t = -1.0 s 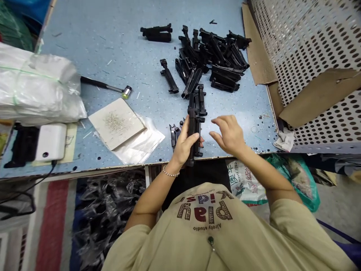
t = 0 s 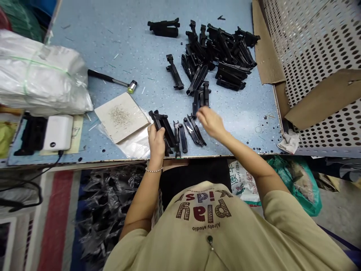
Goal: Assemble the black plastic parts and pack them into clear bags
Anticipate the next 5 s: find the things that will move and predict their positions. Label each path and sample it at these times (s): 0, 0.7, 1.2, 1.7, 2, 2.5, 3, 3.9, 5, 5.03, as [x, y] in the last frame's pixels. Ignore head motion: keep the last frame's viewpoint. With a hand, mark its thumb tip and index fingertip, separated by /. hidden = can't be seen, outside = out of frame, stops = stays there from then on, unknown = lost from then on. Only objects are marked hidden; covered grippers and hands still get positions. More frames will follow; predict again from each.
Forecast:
black plastic part: [187, 134] [179, 131] stops
black plastic part: [197, 101] [199, 121] [200, 129] [198, 143] [197, 144] [200, 136] [192, 135] [181, 135] hidden hidden
black plastic part: [205, 94] [205, 94] [205, 94] [205, 94] [205, 94] [205, 94] [205, 94] hidden [189, 134] [188, 134]
right hand: [195, 114]/[197, 120] [210, 135]/[208, 130] [209, 119]/[209, 130] [207, 132]/[214, 134] [207, 140]/[216, 138] [208, 123]/[210, 139] [201, 131]/[203, 141] unknown

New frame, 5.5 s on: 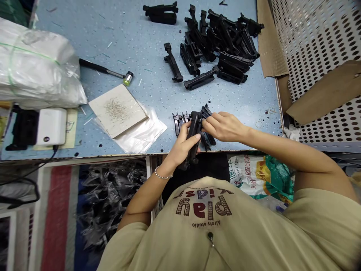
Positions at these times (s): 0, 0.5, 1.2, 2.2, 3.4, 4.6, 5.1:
black plastic part: [212, 122] [211, 124] [232, 120] stops
black plastic part: [193, 137] [170, 130] [183, 131] [167, 118] [184, 117] [174, 135] [121, 188]
clear plastic bag: hidden hidden hidden [155, 129] [168, 135] [174, 131] [129, 178]
left hand: [200, 134]/[195, 121] [175, 124]/[166, 116] [171, 136]/[169, 126] [155, 134]/[157, 137] [161, 137]/[164, 129] [176, 154]/[183, 141] [143, 178]/[144, 166]
right hand: [201, 128]/[204, 130] [206, 130]/[206, 116] [187, 149]/[187, 142] [171, 129]/[167, 133] [188, 133]/[185, 134] [180, 143]/[183, 149] [171, 167]/[164, 153]

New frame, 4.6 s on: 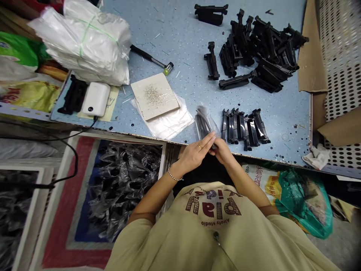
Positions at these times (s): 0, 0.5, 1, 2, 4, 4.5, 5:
black plastic part: [228, 126] [228, 126] [218, 125] [195, 113] hidden hidden hidden
black plastic part: [205, 128] [154, 166] hidden hidden hidden hidden hidden
clear plastic bag: [205, 124] [158, 159] hidden hidden hidden hidden hidden
clear plastic bag: hidden hidden hidden hidden [192, 133] [180, 120] [204, 126]
left hand: [201, 147]/[214, 135] [170, 162]/[172, 151] unknown
right hand: [208, 137]/[208, 144] [197, 157]/[191, 143] [215, 136]/[223, 119] [199, 119]/[199, 121] [198, 131]/[197, 131] [185, 115]/[191, 119] [200, 121]/[205, 127]

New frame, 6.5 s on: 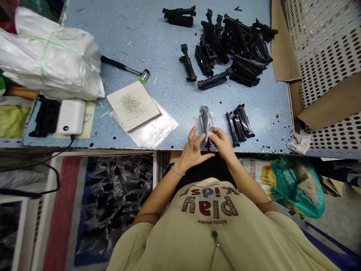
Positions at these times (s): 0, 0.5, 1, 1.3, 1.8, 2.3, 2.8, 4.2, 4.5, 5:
black plastic part: [235, 127] [234, 123] [223, 131] [219, 131] [191, 131] [197, 132] [202, 132] [196, 129] [193, 126] [199, 147]
clear plastic bag: hidden hidden hidden hidden hidden hidden [157, 124] [177, 134] stops
right hand: [207, 133]/[207, 130] [230, 130]/[235, 122] [224, 139]/[229, 127] [217, 139]/[219, 131] [195, 137]/[194, 139] [202, 136]/[200, 140] [205, 134]/[203, 138] [199, 128]/[191, 134] [195, 125]/[190, 129] [206, 146]/[198, 154]

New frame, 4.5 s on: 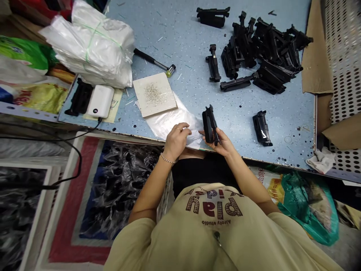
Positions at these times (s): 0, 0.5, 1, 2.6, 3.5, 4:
black plastic part: [262, 129] [262, 129] [262, 129] [262, 129] [262, 129] [251, 143]
black plastic part: [210, 126] [214, 148] [204, 132] hidden hidden hidden
clear plastic bag: hidden hidden hidden [193, 120] [209, 127] [219, 128]
left hand: [185, 133]/[190, 134] [183, 134]/[191, 132] [187, 141]/[198, 134] unknown
right hand: [212, 125]/[206, 128] [222, 147]/[212, 155] [207, 128]/[200, 136] [187, 120]/[184, 110] [221, 125]/[222, 130] [253, 150]/[246, 140]

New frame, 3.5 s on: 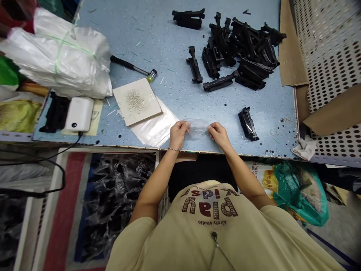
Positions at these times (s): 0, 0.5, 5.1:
black plastic part: [248, 124] [238, 140] hidden
black plastic part: [195, 66] [195, 66] [231, 133]
clear plastic bag: [197, 129] [207, 129] hidden
left hand: [189, 123]/[188, 126] [206, 133]/[212, 125] [229, 129]/[227, 128]
right hand: [208, 126]/[210, 130] [240, 146]/[234, 138] [228, 85]/[222, 83]

